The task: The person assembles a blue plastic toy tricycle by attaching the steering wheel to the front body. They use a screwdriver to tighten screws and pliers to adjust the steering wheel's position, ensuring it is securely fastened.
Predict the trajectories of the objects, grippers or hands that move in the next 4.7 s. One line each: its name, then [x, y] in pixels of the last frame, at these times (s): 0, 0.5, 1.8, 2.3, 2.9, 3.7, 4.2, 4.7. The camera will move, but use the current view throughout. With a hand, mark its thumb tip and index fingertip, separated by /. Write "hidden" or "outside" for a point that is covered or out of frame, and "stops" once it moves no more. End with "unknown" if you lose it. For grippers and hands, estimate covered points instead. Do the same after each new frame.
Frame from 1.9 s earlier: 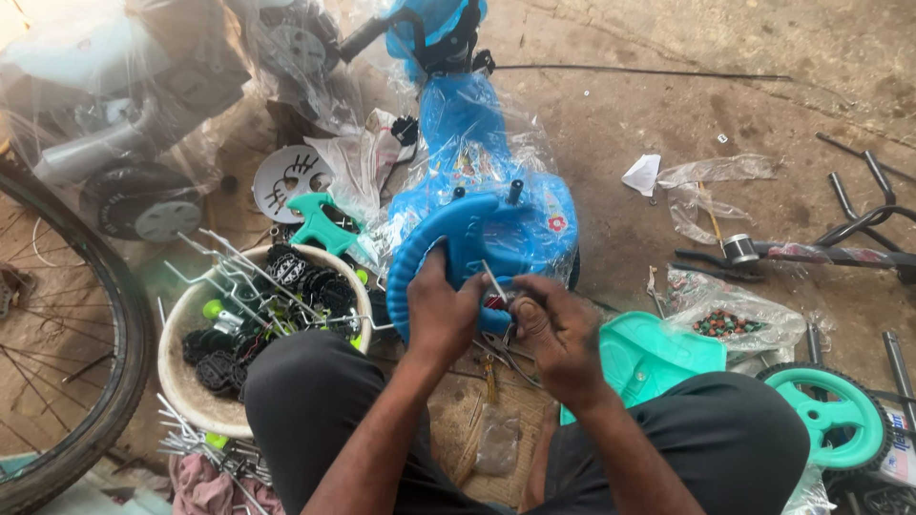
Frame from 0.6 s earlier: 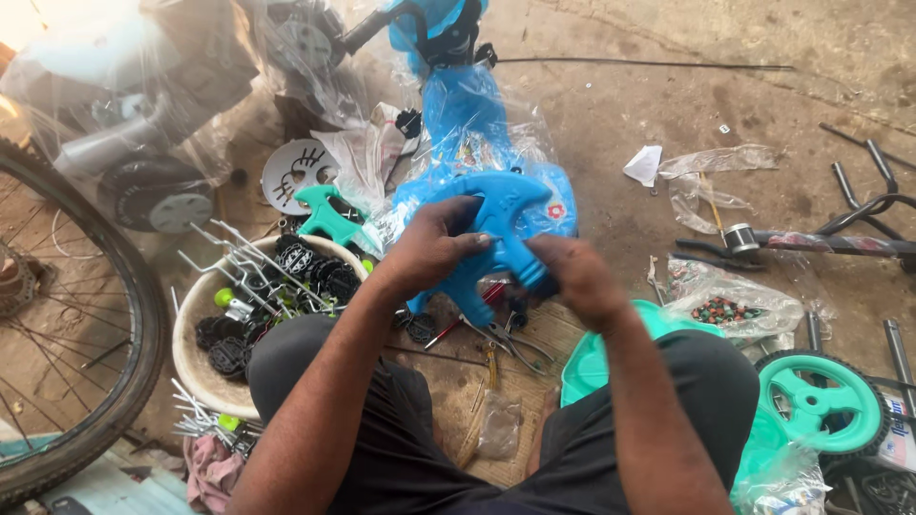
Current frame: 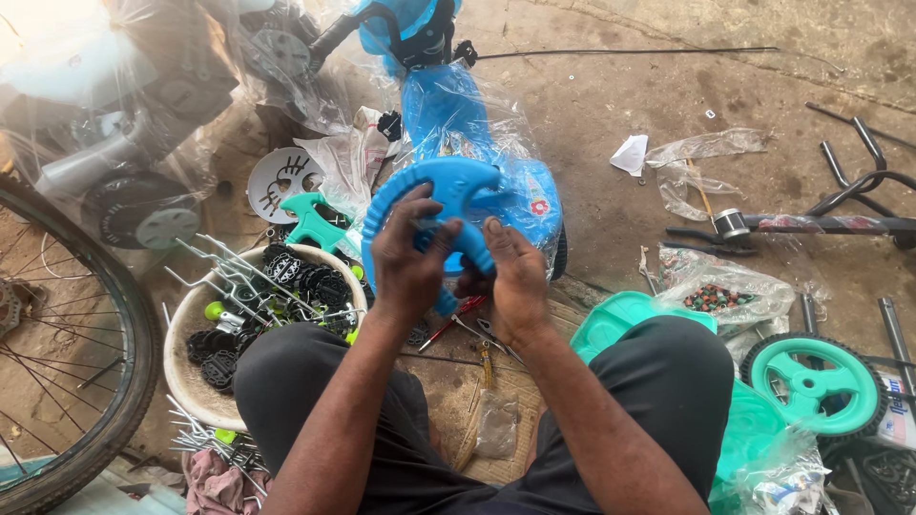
blue plastic steering wheel piece: [437, 222] [374, 177] [447, 144] [440, 149] [440, 161] [438, 136] [459, 151] [468, 177]
metal pliers: [494, 338] [478, 334] [549, 308] [486, 151] [484, 159] [577, 235] [566, 202] [507, 195]
long thin metal bolt: hidden [331, 127] hidden hidden hidden [387, 107] [429, 132] hidden
left hand: [453, 219]/[434, 204] [366, 133]/[381, 147] [488, 156]/[478, 154] [482, 165]/[479, 158] [484, 169]/[478, 163] [411, 103]/[478, 118] [410, 109]/[510, 137] [440, 132]/[507, 151]
right hand: [497, 226]/[478, 238] [491, 339]/[489, 303] [534, 309]/[527, 290] [532, 190]/[493, 134] [521, 192]/[488, 140] [562, 255]/[580, 219] [526, 244]/[588, 186] [511, 246]/[538, 171]

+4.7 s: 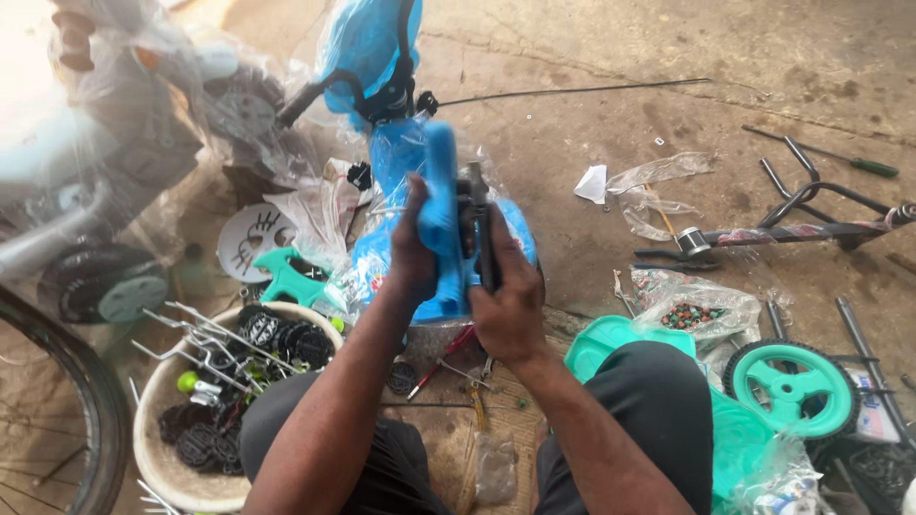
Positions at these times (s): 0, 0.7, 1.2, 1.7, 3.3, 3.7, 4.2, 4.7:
blue plastic steering wheel piece: [441, 215] [422, 240] [441, 217] [377, 173] [191, 178] [279, 174] [277, 207] [309, 197]
metal pliers: [481, 229] [446, 266] [523, 238] [451, 285] [442, 446] [478, 337] [476, 380] [449, 392]
long thin metal bolt: hidden hidden hidden [424, 219] hidden [499, 268] [461, 355] hidden
left hand: [410, 175]/[476, 186] [380, 188]/[465, 197] [419, 186]/[443, 170] [416, 191]/[390, 177] [268, 151]/[212, 151] [319, 154]/[300, 146] [331, 169]/[330, 176] unknown
right hand: [490, 277]/[508, 203] [487, 300]/[472, 231] [500, 284]/[511, 232] [483, 342]/[467, 265] [455, 405]/[453, 398] [470, 361]/[475, 346] [487, 398]/[490, 389] [457, 373]/[466, 371]

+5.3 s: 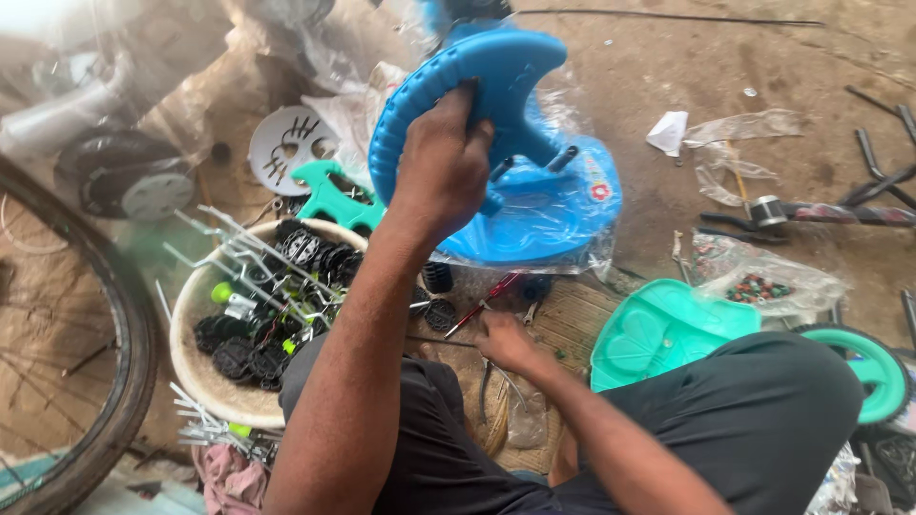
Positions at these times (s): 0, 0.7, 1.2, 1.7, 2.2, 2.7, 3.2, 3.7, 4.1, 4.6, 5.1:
blue plastic steering wheel piece: [458, 107] [532, 173] [535, 78] [515, 97] [505, 100] [506, 105] [510, 104] [517, 102] stops
long thin metal bolt: hidden hidden hidden hidden [621, 81] [623, 86] [625, 88] [626, 91] [633, 97] stops
left hand: [486, 118]/[476, 75] [536, 171]/[602, 120] [498, 112]/[490, 89] [461, 152]/[473, 129] [471, 177]/[466, 148] [458, 179]/[455, 142] [472, 169]/[467, 141] [479, 169]/[474, 157] stops
right hand: [480, 332]/[486, 325] [610, 155]/[583, 183] [610, 92]/[618, 59] [584, 97]/[590, 64] [580, 96]/[586, 62] [580, 102]/[582, 67] [581, 102]/[583, 65] [588, 107]/[590, 64] stops

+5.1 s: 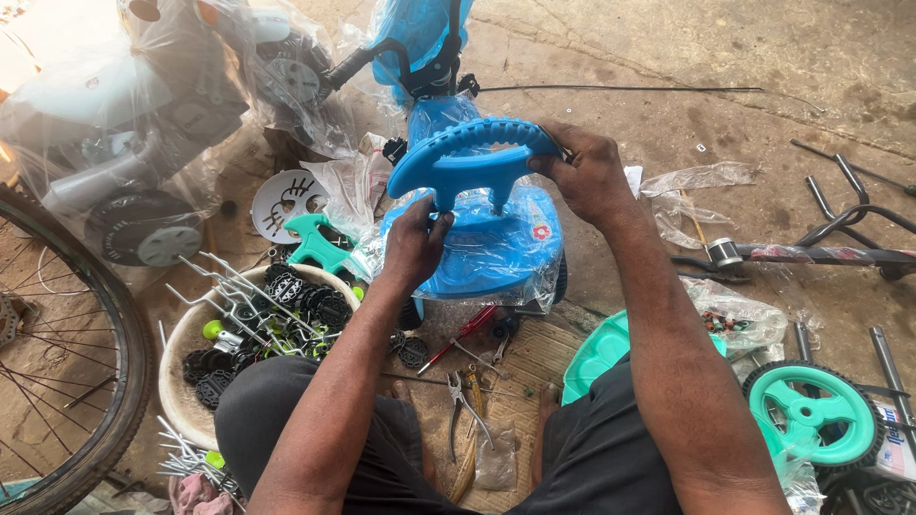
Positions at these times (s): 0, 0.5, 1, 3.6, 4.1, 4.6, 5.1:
blue plastic steering wheel piece: [474, 160] [471, 167] [469, 180] hidden hidden [454, 186] [482, 183]
long thin metal bolt: [564, 153] [560, 160] hidden hidden hidden [553, 194] hidden
right hand: [530, 165]/[529, 128] [525, 171]/[526, 126] [514, 178]/[524, 149] [548, 242]/[542, 226] [531, 221]/[522, 211] [554, 210]/[546, 201] [544, 218]/[540, 206]

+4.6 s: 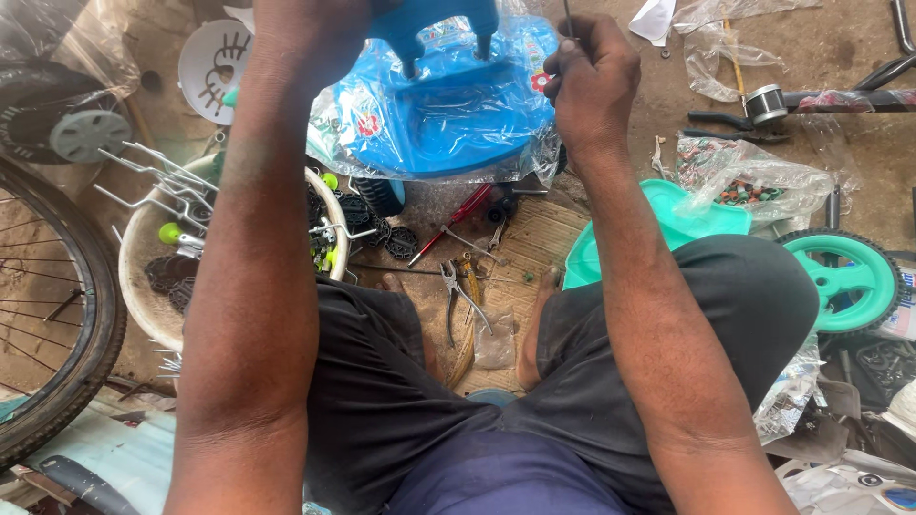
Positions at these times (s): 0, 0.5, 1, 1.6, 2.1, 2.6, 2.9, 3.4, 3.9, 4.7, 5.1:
blue plastic steering wheel piece: [429, 17] [468, 8] [457, 15] outside [433, 18] outside outside outside outside outside outside
long thin metal bolt: [568, 20] hidden hidden [517, 80] [503, 84] [504, 76] [522, 73] hidden hidden [545, 70] [528, 72]
left hand: outside [421, 27]/[405, 10] [413, 38]/[393, 11] outside [461, 48]/[462, 25] [440, 4]/outside outside [450, 25]/outside outside [445, 26]/outside [445, 30]/outside
right hand: [569, 45]/[558, 33] [555, 59]/[549, 42] [553, 72]/[552, 56] [539, 90]/[530, 79] [522, 94]/[517, 86] [525, 86]/[512, 77] [532, 68]/[525, 62] [486, 81]/[480, 54] [483, 96]/[483, 61] [529, 102]/[524, 86] [525, 103]/[513, 81]

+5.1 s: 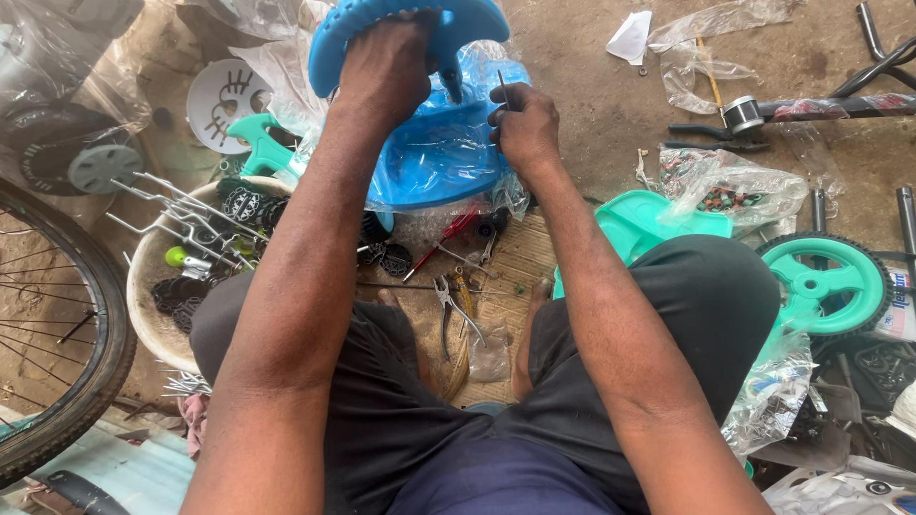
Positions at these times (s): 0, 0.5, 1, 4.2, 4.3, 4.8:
blue plastic steering wheel piece: [409, 29] [410, 35] [399, 47] [428, 44] [425, 35] [422, 38]
long thin metal bolt: [504, 89] [498, 85] [493, 86] hidden hidden [522, 11]
left hand: [425, 56]/[431, 17] [435, 62]/[429, 38] [432, 50]/[434, 32] [409, 48]/[432, 26] [406, 52]/[431, 18] [411, 124]/[362, 89]
right hand: [503, 117]/[492, 97] [501, 105]/[492, 98] [501, 107]/[493, 102] [474, 33]/[480, 22] [468, 37]/[475, 14] [481, 46]/[474, 8]

